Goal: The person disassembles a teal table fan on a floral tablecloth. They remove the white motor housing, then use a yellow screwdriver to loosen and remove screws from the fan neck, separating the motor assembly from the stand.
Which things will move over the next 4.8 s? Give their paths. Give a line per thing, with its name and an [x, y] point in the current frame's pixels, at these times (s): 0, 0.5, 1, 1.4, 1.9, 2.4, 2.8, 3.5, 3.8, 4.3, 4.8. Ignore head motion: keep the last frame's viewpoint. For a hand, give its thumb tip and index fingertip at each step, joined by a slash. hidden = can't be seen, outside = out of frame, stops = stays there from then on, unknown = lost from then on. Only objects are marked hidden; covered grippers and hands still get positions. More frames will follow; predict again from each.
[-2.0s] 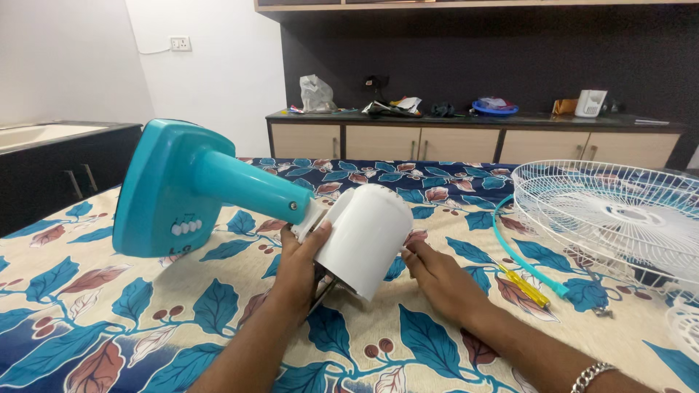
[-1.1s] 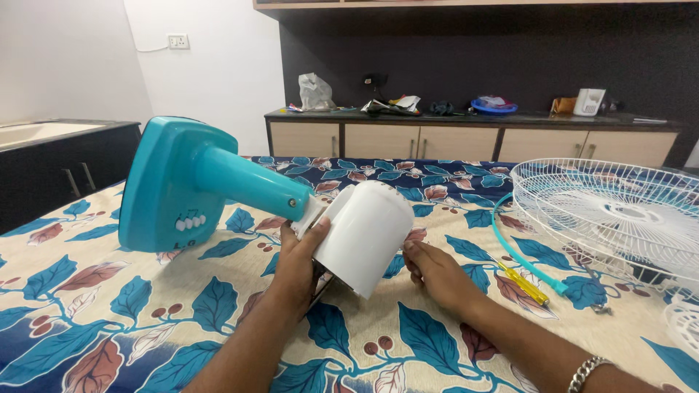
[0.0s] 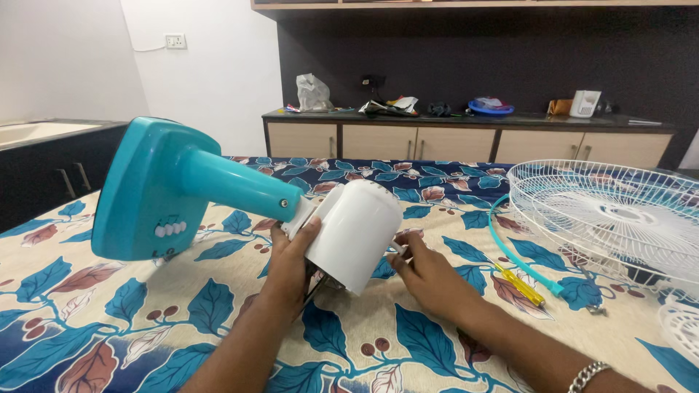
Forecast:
left hand: [316, 223]/[297, 217] [318, 222]/[306, 217] [316, 221]/[311, 219] [316, 219]/[315, 218] [320, 224]/[324, 224] [329, 209]/[333, 223] [321, 213]/[320, 214] [326, 209]/[323, 216] [323, 210]/[324, 216] [322, 209]/[316, 215] [323, 207]/[323, 215]
right hand: [395, 254]/[397, 245] [409, 244]/[411, 257] [396, 259]/[406, 248] [406, 235]/[408, 255] [406, 239]/[416, 254] [410, 239]/[406, 262] [401, 253]/[405, 243] [404, 247]/[414, 262] [404, 251]/[401, 249] [397, 258]/[404, 255] [406, 247]/[419, 261]

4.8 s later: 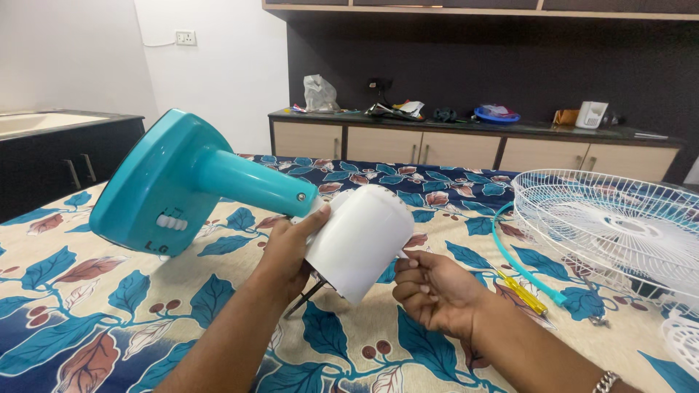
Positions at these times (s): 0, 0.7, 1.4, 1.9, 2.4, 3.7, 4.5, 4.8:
teal table fan with white motor housing: [260, 187] [251, 188] [258, 188] [254, 186] [250, 186] [245, 186] [257, 188] [257, 188]
left hand: [325, 209]/[324, 217] [323, 212]/[303, 215] [323, 206]/[324, 214] [317, 208]/[312, 218] [315, 204]/[318, 216] [312, 205]/[314, 218] [331, 208]/[322, 210] [332, 211]/[318, 213]
right hand: [406, 252]/[419, 267] [398, 263]/[411, 262] [406, 254]/[412, 270] [393, 271]/[410, 259] [400, 249]/[402, 249] [409, 243]/[394, 263] [393, 271]/[403, 257] [402, 263]/[404, 258]

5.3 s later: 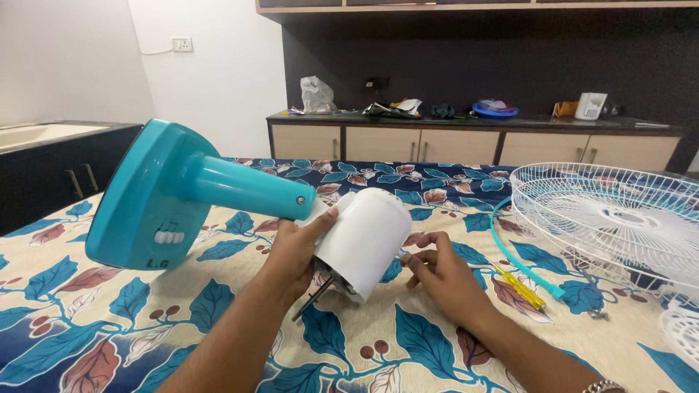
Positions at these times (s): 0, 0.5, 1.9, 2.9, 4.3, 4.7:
teal table fan with white motor housing: [256, 191] [260, 191] [264, 197] [256, 197] [244, 202] [240, 201]
left hand: [334, 209]/[316, 214] [335, 210]/[317, 216] [405, 268]/[365, 191] [376, 219]/[353, 194] [400, 234]/[396, 207] [341, 232]/[340, 199]
right hand: [407, 258]/[416, 249] [402, 258]/[404, 263] [416, 262]/[415, 256] [413, 261]/[417, 262] [412, 252]/[414, 247] [411, 256]/[410, 243]

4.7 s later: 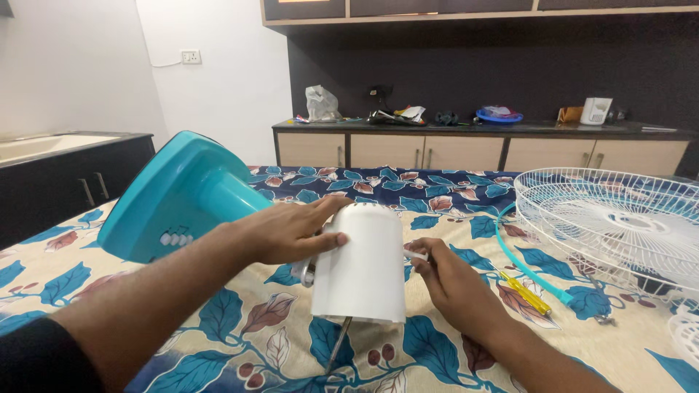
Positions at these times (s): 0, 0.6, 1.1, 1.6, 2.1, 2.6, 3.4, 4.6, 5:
left hand: [346, 237]/[345, 204] [295, 304]/[350, 203] [295, 304]/[348, 206] [297, 306]/[347, 205] [299, 306]/[345, 204] stops
right hand: [416, 261]/[415, 248] [414, 264]/[423, 251] [416, 232]/[419, 269] [416, 248]/[426, 260] [415, 229]/[409, 243] [416, 236]/[413, 255] [411, 228]/[429, 252] [407, 239]/[418, 245] [411, 217]/[413, 262]

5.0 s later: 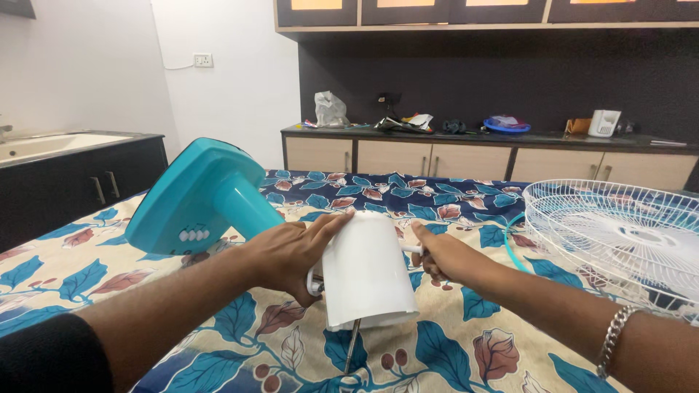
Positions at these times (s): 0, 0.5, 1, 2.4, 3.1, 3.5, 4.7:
right hand: [418, 223]/[419, 268] [414, 256]/[424, 256] [419, 232]/[414, 257] [414, 238]/[407, 260] [421, 262]/[409, 250] [416, 227]/[415, 259] [410, 250]/[408, 248]

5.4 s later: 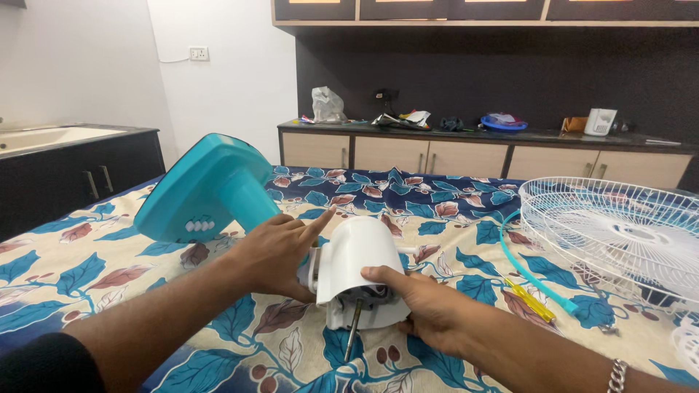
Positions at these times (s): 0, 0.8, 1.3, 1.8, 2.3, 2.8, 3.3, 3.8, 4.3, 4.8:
teal table fan with white motor housing: [260, 212] [250, 201] [248, 200] [248, 199] [265, 189] [284, 191] [307, 207] [306, 208] [263, 233] [265, 233]
left hand: [316, 305]/[326, 205] [313, 265]/[307, 207] [304, 267]/[310, 207] [303, 275]/[311, 214] [301, 275]/[334, 217] [328, 273]/[347, 191] [381, 332]/[372, 251] [414, 301]/[396, 228] [388, 252]/[334, 179] [388, 253]/[342, 195]
right hand: [367, 269]/[368, 285] [377, 254]/[388, 263] [412, 198]/[400, 213] [408, 216]/[386, 207] [410, 289]/[390, 216] [408, 278]/[405, 222] [406, 268]/[407, 235] [407, 241]/[405, 234] [381, 268]/[386, 210] [395, 252]/[392, 215]

